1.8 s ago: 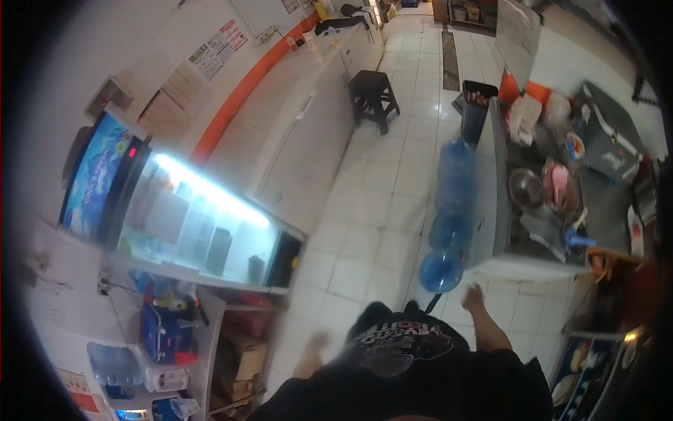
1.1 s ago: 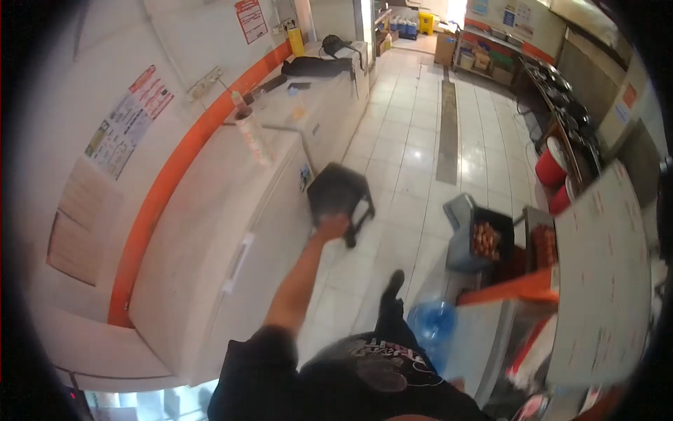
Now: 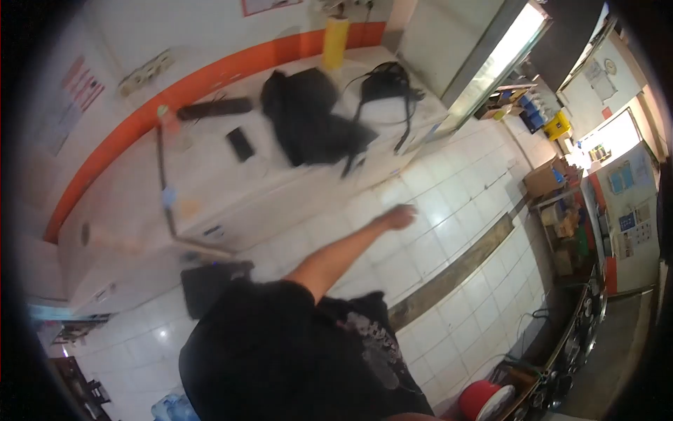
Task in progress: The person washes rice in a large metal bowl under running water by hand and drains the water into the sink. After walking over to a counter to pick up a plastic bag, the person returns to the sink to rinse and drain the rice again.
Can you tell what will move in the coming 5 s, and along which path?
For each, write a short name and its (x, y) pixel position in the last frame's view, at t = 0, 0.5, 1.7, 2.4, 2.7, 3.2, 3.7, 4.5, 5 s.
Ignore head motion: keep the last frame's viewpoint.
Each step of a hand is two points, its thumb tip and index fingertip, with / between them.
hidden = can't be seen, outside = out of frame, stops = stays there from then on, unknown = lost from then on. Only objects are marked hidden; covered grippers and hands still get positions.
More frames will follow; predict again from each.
left hand: (413, 220)/(416, 216) (406, 197)/(402, 199) (504, 100)/(502, 100) (514, 61)/(512, 61) (516, 65)/(512, 65) (512, 63)/(509, 62) (514, 65)/(510, 61) (508, 63)/(507, 63) (507, 65)/(506, 64)
right hand: (404, 357)/(399, 359) (500, 240)/(497, 245) (535, 84)/(531, 81) (510, 62)/(508, 60) (509, 61)/(507, 60) (511, 65)/(507, 61) (507, 69)/(503, 63) (513, 68)/(509, 62) (514, 67)/(511, 64)

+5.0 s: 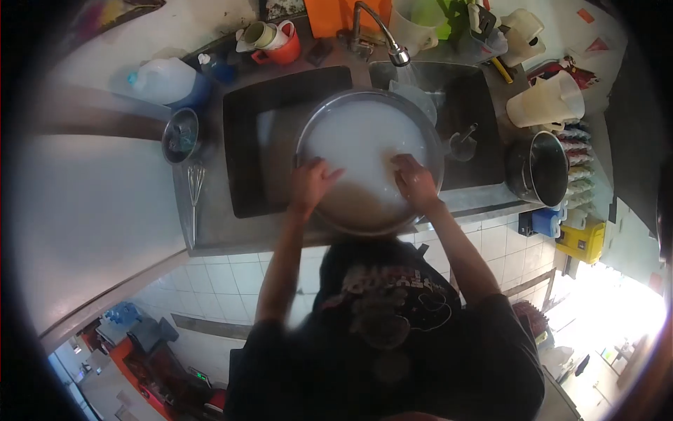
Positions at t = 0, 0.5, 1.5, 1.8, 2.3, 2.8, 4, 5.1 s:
large metal bowl of rice: (369, 162) (369, 162) (369, 162) (368, 163) (384, 161) (392, 165) (406, 174) (404, 171)
left hand: (332, 180)/(328, 172) (341, 170)/(332, 170) (336, 161)/(334, 148) (294, 156)/(282, 142) (309, 151)/(311, 138) (317, 146)/(323, 135) (336, 154)/(343, 145) (340, 137)/(344, 133)
right hand: (399, 180)/(394, 162) (395, 174)/(389, 165) (408, 153)/(415, 126) (435, 148)/(439, 148) (459, 145)/(457, 162) (471, 154)/(468, 171) (488, 164)/(481, 179) (482, 172)/(485, 162)

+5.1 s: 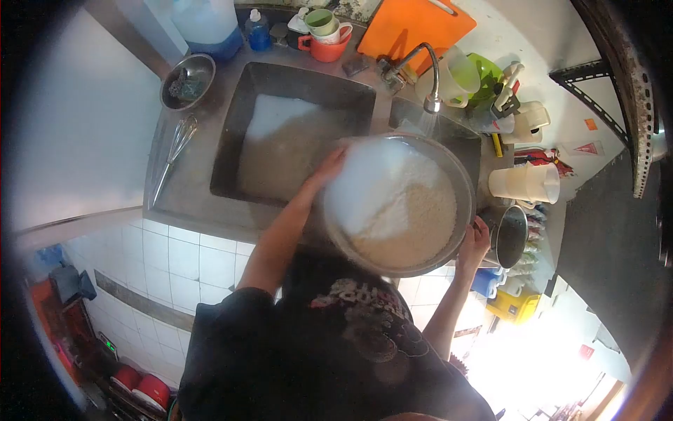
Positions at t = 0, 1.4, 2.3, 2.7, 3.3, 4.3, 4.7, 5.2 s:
right hand: (471, 226)/(474, 218) (466, 239)/(474, 226) (465, 233)/(475, 219) (465, 231)/(475, 216) stops

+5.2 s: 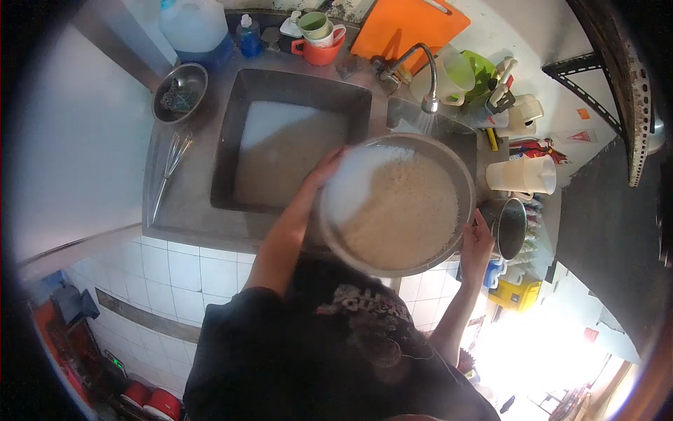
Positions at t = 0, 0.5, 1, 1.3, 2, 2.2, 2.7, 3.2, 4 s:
left hand: (347, 152)/(351, 151) (346, 152)/(353, 152) (347, 152)/(350, 151) (346, 151)/(350, 152) (343, 147)/(350, 154) (340, 145)/(351, 152) (342, 154)/(348, 161) (328, 157)/(317, 161) (309, 167)/(305, 165)
right hand: (468, 226)/(478, 209) (467, 225)/(476, 210) (467, 224)/(477, 210) (468, 223)/(477, 208) (466, 227)/(476, 212) (466, 228)/(476, 214) (462, 234)/(466, 222) (451, 202)/(439, 203) (466, 206)/(457, 206)

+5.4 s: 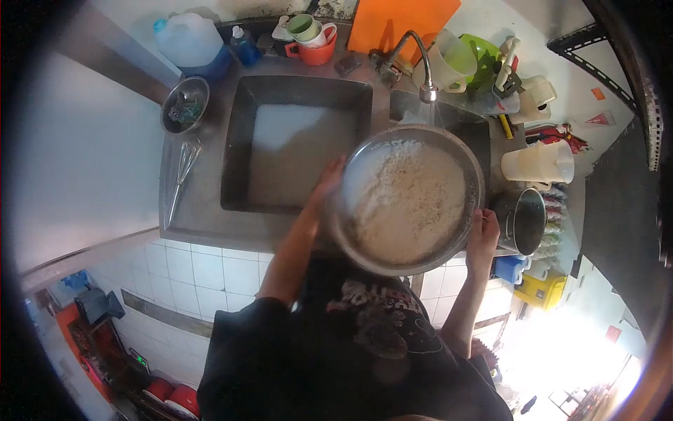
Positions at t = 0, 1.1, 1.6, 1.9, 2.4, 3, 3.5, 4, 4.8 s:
right hand: (480, 210)/(476, 215) (475, 208)/(472, 212) (474, 209)/(471, 211) (472, 210)/(471, 212) (464, 212)/(467, 213) (463, 216)/(464, 214) (463, 217)/(466, 213) (462, 218)/(462, 216) (460, 219)/(462, 217)

